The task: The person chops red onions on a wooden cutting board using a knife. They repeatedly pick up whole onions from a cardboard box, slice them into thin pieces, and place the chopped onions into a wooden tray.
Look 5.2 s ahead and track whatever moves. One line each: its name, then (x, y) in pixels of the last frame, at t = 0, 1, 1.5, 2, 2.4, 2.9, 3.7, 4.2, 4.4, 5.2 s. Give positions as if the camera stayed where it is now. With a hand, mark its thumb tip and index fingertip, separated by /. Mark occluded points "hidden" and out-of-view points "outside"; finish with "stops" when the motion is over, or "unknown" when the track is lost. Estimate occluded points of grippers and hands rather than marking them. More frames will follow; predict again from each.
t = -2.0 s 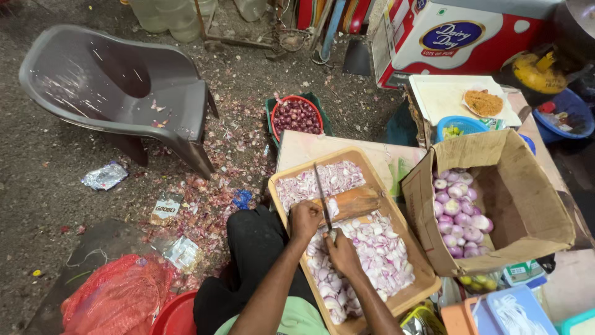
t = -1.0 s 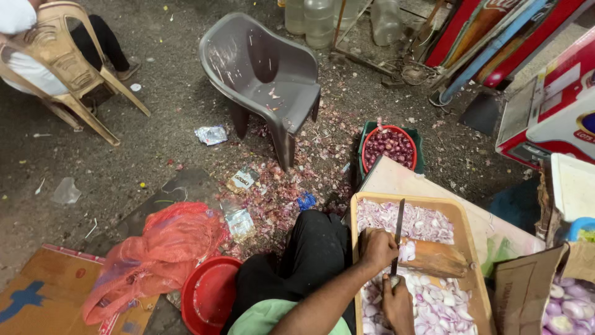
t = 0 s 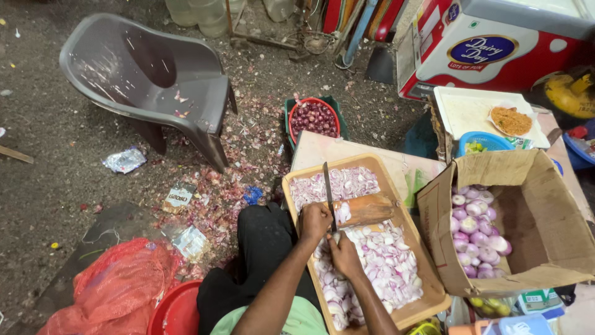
long dark-bladed knife: (331, 203) (387, 231) (402, 221) (393, 222) (373, 241) (404, 241) (333, 211) (325, 205) (326, 205) (325, 214)
peeled red onion: hidden hidden hidden (470, 219) (372, 198) (328, 212) (324, 213) (324, 216) (324, 217) (318, 215)
left hand: (330, 216)/(328, 215) (387, 202)/(388, 191) (478, 229)/(481, 228) (471, 235)/(480, 230) (383, 213)/(378, 189) (322, 222)/(321, 207) (324, 220)/(323, 209) (326, 226)/(323, 211) (327, 226)/(327, 209) (322, 218)/(321, 213)
right hand: (330, 235)/(336, 237) (377, 266)/(380, 269) (386, 286)/(381, 281) (381, 284)/(375, 284) (368, 283)/(365, 285) (380, 267)/(381, 262) (332, 244)/(342, 249) (325, 240)/(335, 238) (327, 237)/(333, 238) (327, 253)/(336, 253)

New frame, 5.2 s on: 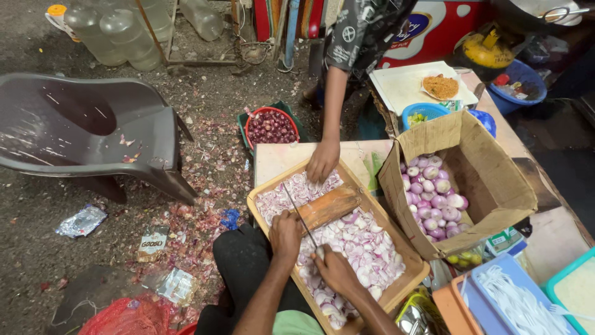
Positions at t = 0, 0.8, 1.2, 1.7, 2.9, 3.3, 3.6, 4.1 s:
long dark-bladed knife: (302, 220) (300, 214) (295, 209) stops
right hand: (313, 256)/(322, 254) (305, 251)/(313, 251) (305, 246)/(314, 246) (303, 246)/(312, 246) (301, 249)/(309, 248) (302, 247)/(309, 244) (301, 247)/(308, 246) (301, 251)/(309, 251)

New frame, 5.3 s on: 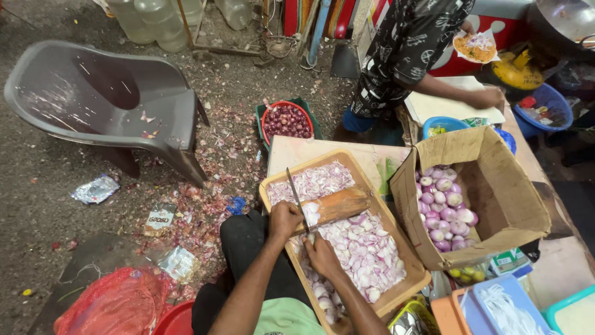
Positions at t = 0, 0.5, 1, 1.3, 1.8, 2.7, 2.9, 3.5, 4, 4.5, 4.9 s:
long dark-bladed knife: (299, 205) (302, 210) (297, 204) (309, 211) (301, 212) (320, 207) (358, 211) (388, 216) (376, 210) (321, 209) (315, 201)
peeled red onion: (304, 213) (305, 213) (303, 213) (308, 214) (306, 211) (310, 214) (320, 211) hidden hidden hidden hidden
peeled red onion half: hidden hidden hidden hidden hidden hidden hidden hidden (330, 211) (315, 214) (311, 207)
left hand: (301, 217)/(298, 215) (300, 216)/(296, 213) (300, 217)/(296, 216) (301, 216)/(297, 213) (300, 217)/(296, 216) (306, 220)/(299, 204) (318, 221)/(312, 199) (360, 220)/(365, 211) (338, 221)/(327, 203) (317, 219)/(317, 209) (312, 216)/(314, 209)
right hand: (306, 240)/(314, 240) (306, 246)/(314, 246) (302, 241)/(311, 245) (312, 245)/(319, 247) (305, 243)/(313, 241) (320, 247)/(318, 249) (352, 250)/(347, 251) (377, 251)/(372, 250) (365, 245)/(360, 245) (322, 243)/(326, 243) (318, 239)/(326, 239)

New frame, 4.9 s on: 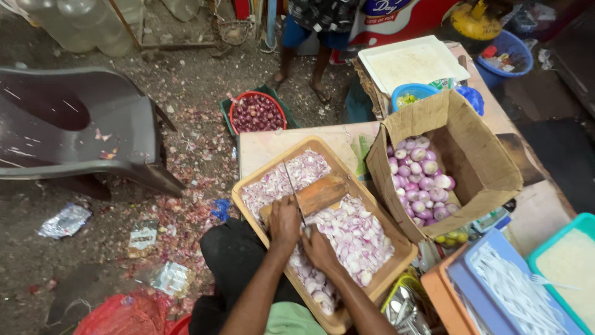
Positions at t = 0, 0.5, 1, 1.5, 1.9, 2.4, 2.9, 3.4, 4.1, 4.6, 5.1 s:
long dark-bladed knife: (297, 199) (299, 202) (294, 200) (295, 200) (295, 198) (296, 209) (297, 203) (297, 217) (293, 213) stops
peeled red onion half: (293, 207) (296, 207) (295, 209) (297, 211) (295, 210) (297, 214) (297, 207) (298, 220) stops
right hand: (305, 237)/(313, 235) (305, 234)/(313, 234) (303, 236)/(312, 236) (301, 236)/(310, 235) (302, 236)/(310, 236) (303, 240)/(310, 242) (302, 242)/(308, 244) (303, 247)/(309, 249) (301, 248)/(307, 251) (301, 246)/(307, 249) (301, 246)/(308, 244)

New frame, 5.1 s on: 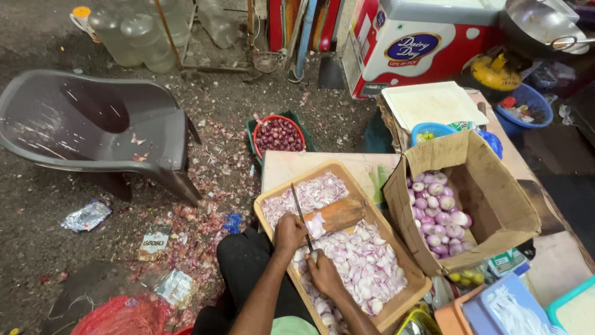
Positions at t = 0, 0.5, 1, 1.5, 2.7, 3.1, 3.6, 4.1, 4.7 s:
long dark-bladed knife: (303, 221) (303, 219) (299, 218) (341, 222) (371, 222) (377, 240) (319, 217) (307, 218) (305, 222)
small peeled red onion: hidden hidden hidden hidden hidden (366, 202) (305, 224) (299, 228) (303, 227)
left hand: (305, 225)/(301, 224) (303, 224)/(299, 223) (300, 224)/(298, 223) (325, 228)/(324, 219) (421, 231)/(425, 225) (371, 213)/(369, 197) (303, 227)/(300, 218) (304, 229)/(300, 221) (305, 235)/(301, 223)
right hand: (309, 253)/(316, 253) (305, 250)/(312, 250) (304, 248)/(309, 252) (338, 258)/(336, 259) (361, 282)/(371, 268) (376, 273)/(373, 265) (322, 256)/(326, 256) (310, 253)/(319, 255) (308, 254)/(314, 257)

